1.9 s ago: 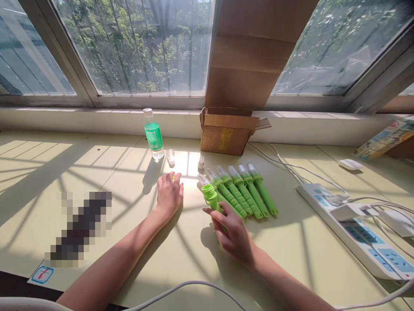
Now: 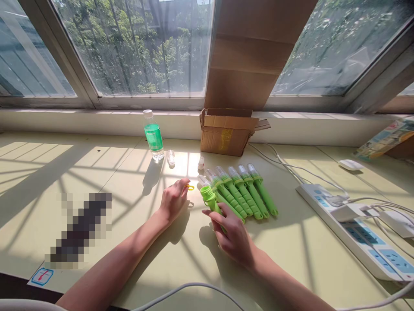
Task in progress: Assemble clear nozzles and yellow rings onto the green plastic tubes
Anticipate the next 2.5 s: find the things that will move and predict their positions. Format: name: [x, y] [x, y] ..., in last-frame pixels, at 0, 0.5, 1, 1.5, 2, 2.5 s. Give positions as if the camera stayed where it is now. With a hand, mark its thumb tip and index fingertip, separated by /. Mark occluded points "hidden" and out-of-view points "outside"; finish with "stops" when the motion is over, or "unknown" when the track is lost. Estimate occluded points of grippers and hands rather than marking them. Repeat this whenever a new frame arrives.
small yellow ring: [190, 187] [188, 185] [190, 188] [191, 190] [188, 196] [188, 194]
left hand: [184, 188]/[189, 185] [185, 187]/[190, 181] [185, 188]/[188, 187] [186, 189]/[187, 191] [190, 188]/[186, 192] [194, 190]/[189, 190]

